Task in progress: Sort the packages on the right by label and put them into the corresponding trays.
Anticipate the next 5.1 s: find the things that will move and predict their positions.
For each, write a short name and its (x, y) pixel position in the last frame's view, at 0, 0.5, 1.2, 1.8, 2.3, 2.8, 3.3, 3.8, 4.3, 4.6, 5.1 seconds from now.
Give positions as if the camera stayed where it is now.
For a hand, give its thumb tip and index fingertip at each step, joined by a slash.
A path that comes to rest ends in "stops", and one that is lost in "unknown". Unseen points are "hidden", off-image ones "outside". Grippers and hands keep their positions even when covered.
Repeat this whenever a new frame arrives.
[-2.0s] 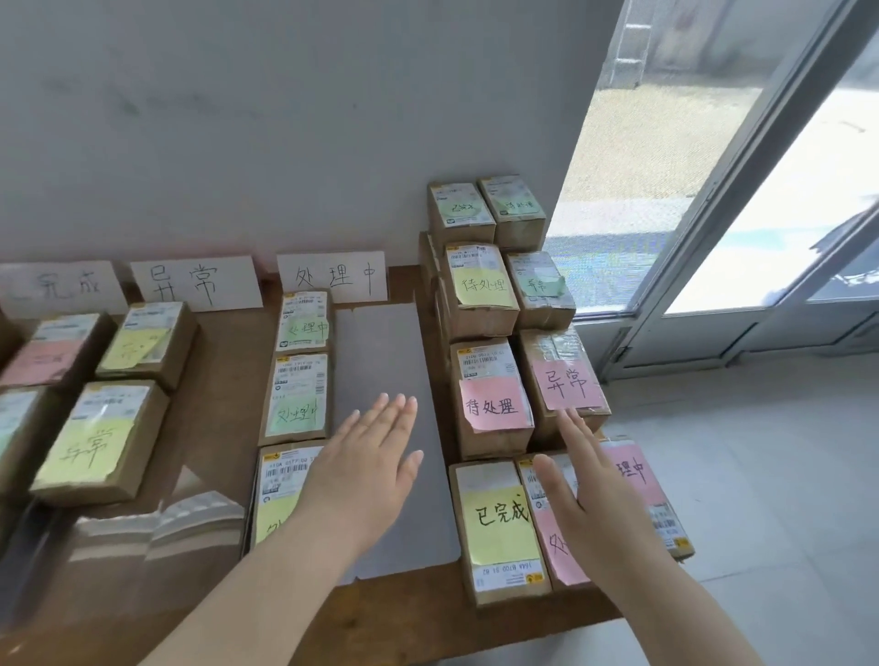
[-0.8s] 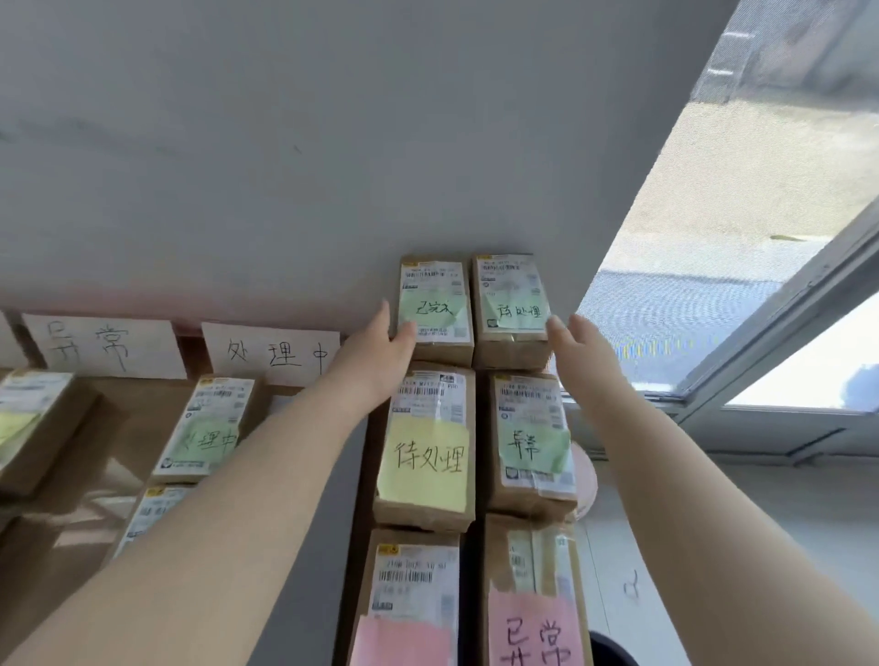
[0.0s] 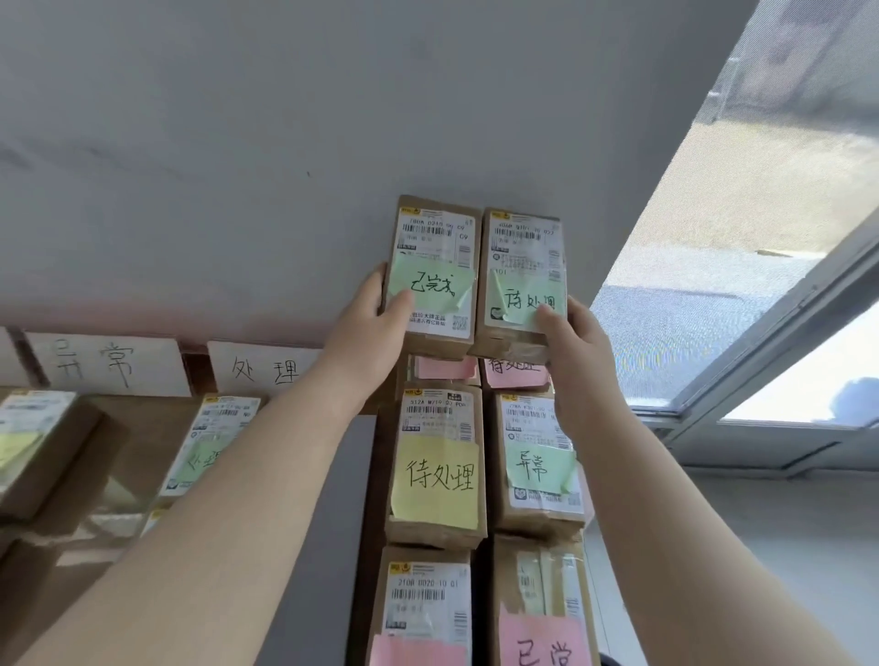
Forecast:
cardboard box with green 已完成 note: (434, 275) (293, 414) outside hidden hidden outside outside outside outside outside outside
cardboard box with green 待处理 note: (523, 282) (468, 399) outside outside outside outside outside outside outside outside outside
left hand: (410, 283)/(421, 262) (272, 459)/(268, 377) outside unknown
right hand: (536, 310)/(526, 293) (479, 468)/(486, 414) outside unknown

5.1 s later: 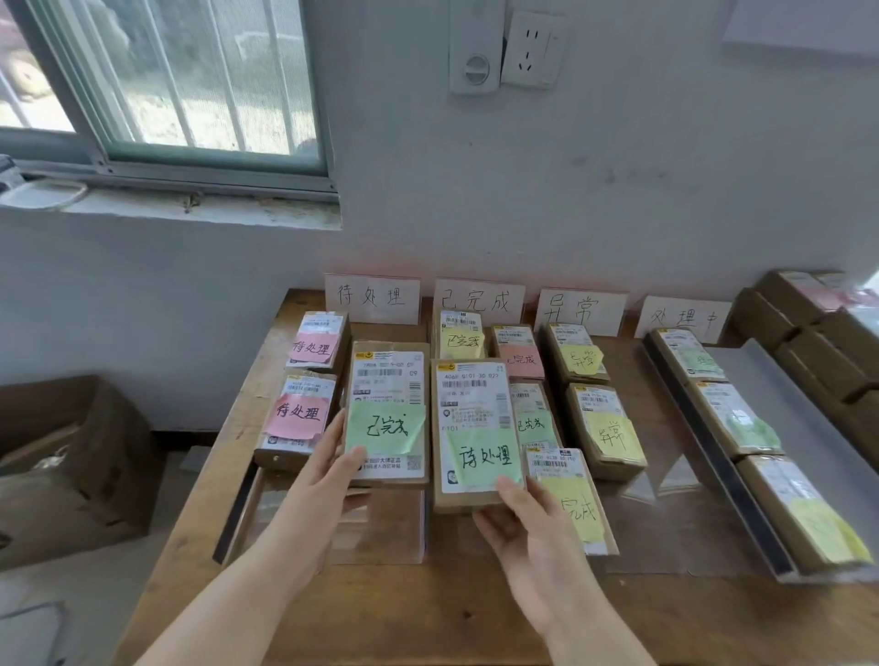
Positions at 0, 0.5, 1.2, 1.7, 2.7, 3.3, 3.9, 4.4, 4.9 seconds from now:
cardboard box with green 已完成 note: (387, 413) (371, 442) (381, 452) (427, 471) (485, 546) (489, 545) stops
cardboard box with green 待处理 note: (477, 433) (465, 530) (471, 495) (527, 436) (620, 481) (604, 482) (496, 473) (307, 523) (283, 528)
left hand: (362, 448)/(352, 407) (342, 474)/(333, 434) (352, 483)/(347, 443) (400, 504)/(389, 465) (474, 568)/(449, 548) (550, 623)/(500, 556) (445, 533)/(426, 484) (257, 556)/(256, 511) (230, 554)/(237, 504)
right hand: (492, 484)/(496, 465) (472, 583)/(465, 579) (485, 550)/(475, 536) (557, 492)/(547, 471) (705, 539)/(655, 520) (694, 549)/(645, 527) (545, 542)/(536, 502) (299, 577)/(325, 535) (291, 571)/(302, 520)

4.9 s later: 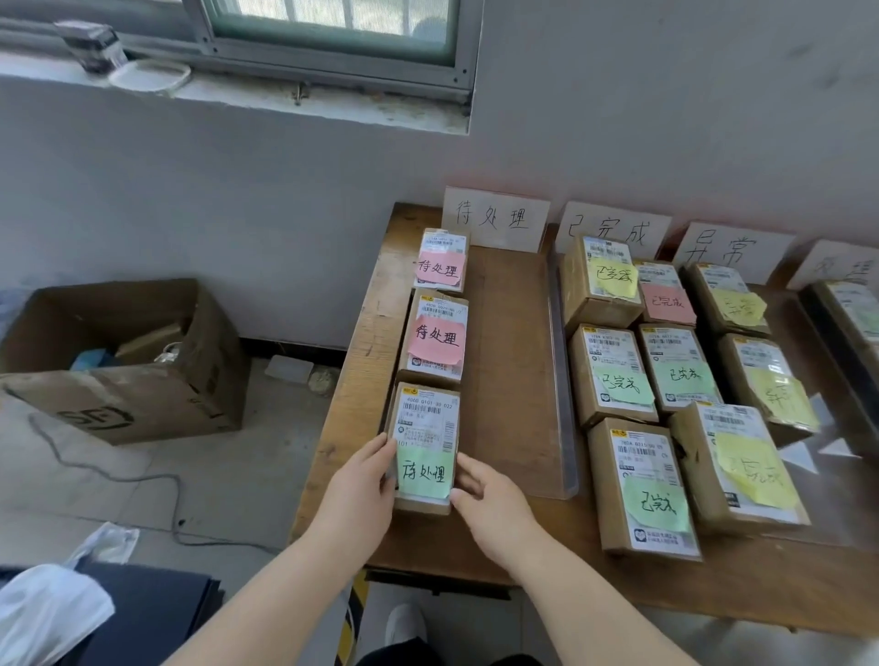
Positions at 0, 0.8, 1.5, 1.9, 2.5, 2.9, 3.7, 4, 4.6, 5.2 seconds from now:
cardboard box with green 待处理 note: (423, 448) (404, 427) stops
left hand: (395, 469)/(394, 421) (493, 425)/(489, 369) outside outside outside outside outside outside outside outside
right hand: (454, 493)/(455, 445) (511, 440)/(523, 385) outside outside outside outside outside outside outside outside

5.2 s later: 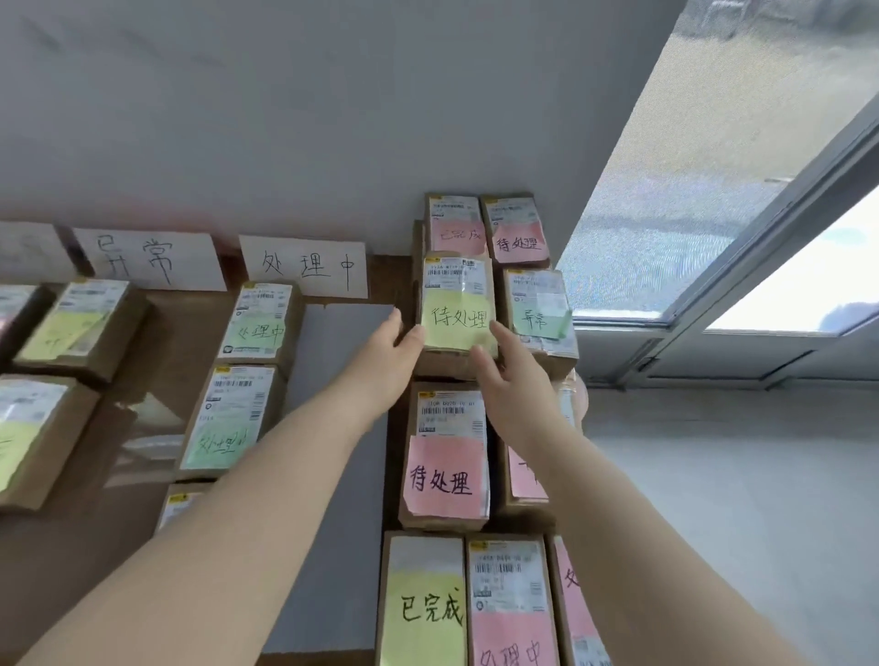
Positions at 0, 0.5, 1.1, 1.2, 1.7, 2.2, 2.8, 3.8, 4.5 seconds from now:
cardboard box with yellow 待处理 note: (456, 310) (424, 319) (375, 392) (370, 394) (272, 389) (217, 476) outside outside outside
cardboard box with pink 待处理 note: (448, 455) (448, 455) (436, 459) (433, 462) (365, 471) (332, 512) (346, 635) outside outside
left hand: (423, 324)/(401, 304) (398, 360)/(383, 322) (357, 448)/(378, 419) (345, 457)/(371, 424) (232, 477)/(271, 425) (152, 571)/(195, 532) outside outside outside
right hand: (473, 341)/(490, 311) (461, 384)/(473, 336) (452, 488)/(481, 436) (450, 498)/(476, 441) (354, 554)/(403, 471) (304, 614)/(373, 528) outside/(394, 653) outside outside

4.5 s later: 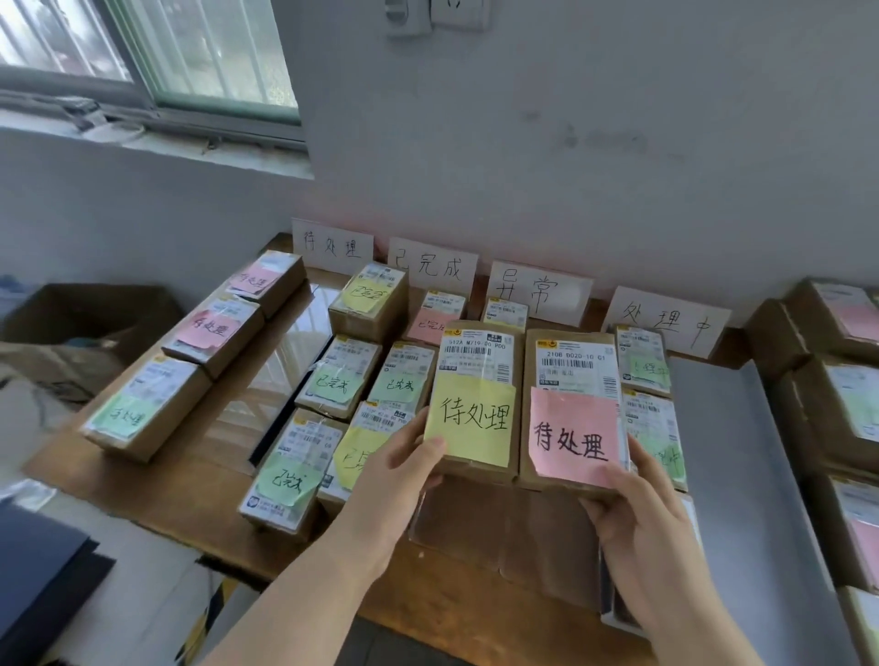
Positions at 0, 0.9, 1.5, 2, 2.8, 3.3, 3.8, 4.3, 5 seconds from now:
cardboard box with yellow 待处理 note: (475, 398) (309, 336) (271, 355) (224, 327) (224, 335) (203, 320) (243, 334) (300, 367) (308, 353)
cardboard box with pink 待处理 note: (574, 412) (318, 342) (290, 344) (254, 376) (264, 370) (323, 300) (331, 291) stops
left hand: (443, 436)/(444, 403) (209, 345)/(218, 324) (185, 354)/(189, 336) (140, 326)/(144, 311) (119, 318)/(143, 311) (109, 304)/(129, 299) (154, 314)/(170, 308) (229, 357)/(245, 353) (234, 349)/(259, 320)
right hand: (596, 467)/(601, 424) (287, 374)/(325, 348) (266, 363)/(299, 343) (250, 381)/(266, 366) (186, 420)/(226, 398) (269, 326)/(293, 301) (257, 291)/(281, 288) (234, 369)/(266, 348) (232, 348)/(268, 325)

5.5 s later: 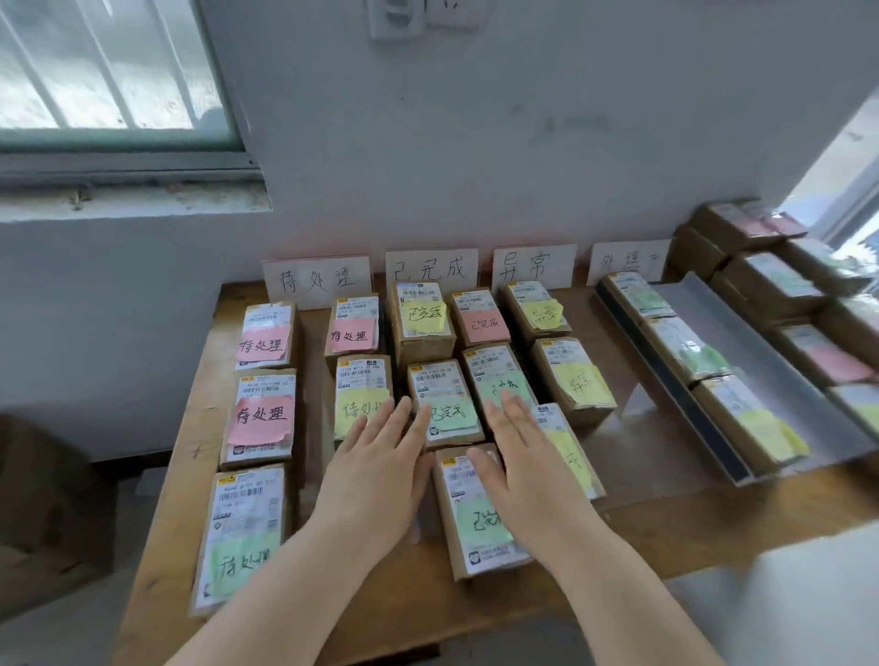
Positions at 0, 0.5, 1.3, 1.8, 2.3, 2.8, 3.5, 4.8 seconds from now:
left hand: (435, 438)/(428, 385) (765, 558)/(748, 478) (827, 401)/(818, 356) (868, 363)/(842, 328) outside outside outside/(860, 300) (789, 285)/(764, 281)
right hand: (469, 441)/(488, 382) (864, 586)/(861, 506) outside outside outside outside outside (863, 250)/(823, 256)

